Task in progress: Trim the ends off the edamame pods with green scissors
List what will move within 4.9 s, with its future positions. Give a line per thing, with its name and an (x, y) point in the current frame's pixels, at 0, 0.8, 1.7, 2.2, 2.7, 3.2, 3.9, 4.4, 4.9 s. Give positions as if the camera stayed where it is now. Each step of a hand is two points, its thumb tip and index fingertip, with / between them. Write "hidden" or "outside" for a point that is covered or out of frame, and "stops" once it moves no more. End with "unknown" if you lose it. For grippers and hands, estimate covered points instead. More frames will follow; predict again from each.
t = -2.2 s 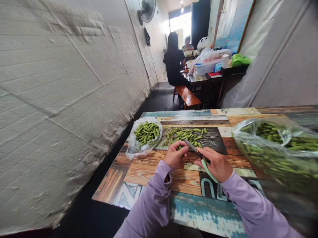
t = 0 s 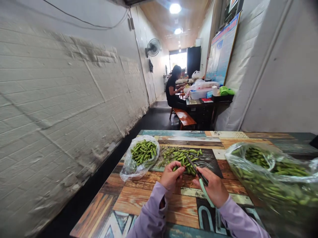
left hand: (186, 168)/(181, 168) (186, 167)/(187, 167) (189, 171)/(189, 170) (191, 172)/(191, 173) (191, 172)/(189, 172) (190, 171)/(190, 172) (191, 172)/(189, 173) (182, 163)/(179, 165) (184, 165)/(181, 167)
right hand: (196, 180)/(193, 169) (196, 179)/(194, 167) (196, 185)/(192, 170) (195, 186)/(191, 170) (196, 184)/(193, 171) (195, 186)/(191, 170) (195, 186)/(191, 172) (197, 179)/(197, 167) (194, 186)/(192, 171)

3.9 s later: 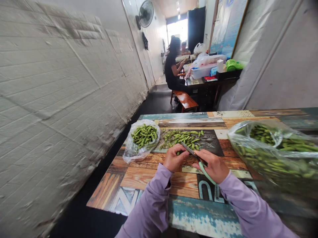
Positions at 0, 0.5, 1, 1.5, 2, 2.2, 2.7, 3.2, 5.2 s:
green-handled scissors: (199, 161) (202, 157) (198, 160) (198, 160) (198, 161) (198, 161) (204, 158) (205, 157) (214, 148)
handful of edamame pods: (179, 153) (174, 149) (177, 155) (180, 153) (180, 153) (179, 153) (174, 156) (141, 132) hidden
left hand: (190, 153)/(189, 153) (182, 145)/(179, 147) (183, 147)/(180, 148) (189, 151)/(188, 152) (189, 150)/(188, 153) (189, 150)/(188, 153) (177, 145)/(177, 147) (146, 125)/(145, 124) (200, 188)/(192, 162)
right hand: (195, 164)/(191, 153) (196, 159)/(196, 148) (193, 164)/(191, 152) (194, 163)/(192, 151) (193, 164)/(191, 152) (193, 164)/(191, 153) (198, 157)/(197, 148) (199, 157)/(199, 147) (207, 148)/(205, 140)

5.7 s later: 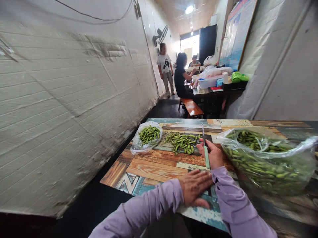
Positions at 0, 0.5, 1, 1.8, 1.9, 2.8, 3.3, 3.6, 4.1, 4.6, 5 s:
green-handled scissors: (205, 146) (209, 144) (209, 146) (203, 146) (203, 146) (201, 148) (198, 150) (194, 153) (190, 156) stops
loose pile of edamame pods: (184, 142) (184, 142) (184, 142) (181, 138) stops
right hand: (198, 145)/(200, 140) (202, 144)/(203, 139) (203, 143)/(205, 137) (198, 145)/(200, 139) (197, 145)/(200, 139) (195, 147)/(197, 141) (193, 150)/(194, 143) (191, 153)/(192, 145) (187, 158)/(187, 145) stops

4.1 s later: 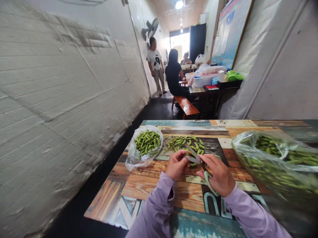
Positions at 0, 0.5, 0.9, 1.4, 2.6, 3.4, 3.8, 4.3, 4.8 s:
green-handled scissors: (204, 169) (203, 169) (202, 170) (203, 170) (206, 166) (203, 169) (204, 169) (204, 168) (208, 164)
left hand: (191, 156)/(191, 155) (193, 157)/(193, 156) (195, 160)/(190, 159) (197, 161)/(193, 159) (188, 155)/(185, 153) (194, 159)/(193, 157) (193, 159)/(192, 158) (194, 160)/(192, 160) (182, 150)/(182, 153)
right hand: (199, 171)/(198, 156) (199, 170)/(197, 156) (199, 171)/(196, 157) (198, 173)/(196, 158) (200, 168)/(200, 155) (198, 172)/(197, 158) (199, 173)/(196, 157) (199, 172)/(196, 158) (203, 164)/(203, 153)

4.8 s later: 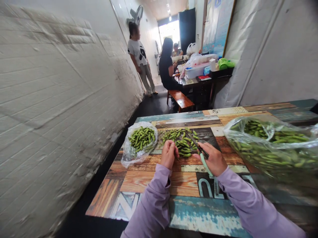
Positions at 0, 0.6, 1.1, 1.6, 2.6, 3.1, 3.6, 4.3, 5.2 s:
green-handled scissors: (201, 153) (200, 154) (200, 155) (197, 159) (197, 160) (199, 156) (198, 157) stops
handful of edamame pods: (174, 150) (176, 150) (178, 149) (178, 152) (178, 152) (177, 151) (178, 148) (179, 153) (182, 157)
left hand: (175, 143)/(176, 146) (185, 153)/(186, 155) (185, 149)/(185, 147) (187, 151)/(188, 150) (188, 153)/(187, 153) (185, 151)/(184, 150) (181, 147)/(180, 144) (186, 150)/(183, 148) (187, 149)/(186, 149)
right hand: (196, 154)/(195, 144) (196, 155)/(194, 145) (195, 156)/(194, 146) (192, 164)/(190, 150) (193, 164)/(189, 152) (195, 158)/(193, 148) (194, 160)/(192, 148) stops

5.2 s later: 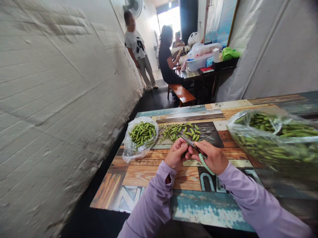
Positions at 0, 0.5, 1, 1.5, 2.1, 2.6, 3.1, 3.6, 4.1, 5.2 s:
handful of edamame pods: (183, 151) (173, 144) (176, 144) (178, 143) (178, 148) (177, 146) (179, 148) (177, 146) (177, 146) hidden
left hand: (188, 144)/(188, 144) (177, 143)/(179, 143) (179, 149)/(181, 149) (183, 144)/(181, 142) (188, 147)/(189, 147) (187, 146)/(184, 146) (182, 142)/(182, 142) (186, 146)/(184, 144) (187, 146)/(185, 146) (189, 153)/(191, 153)

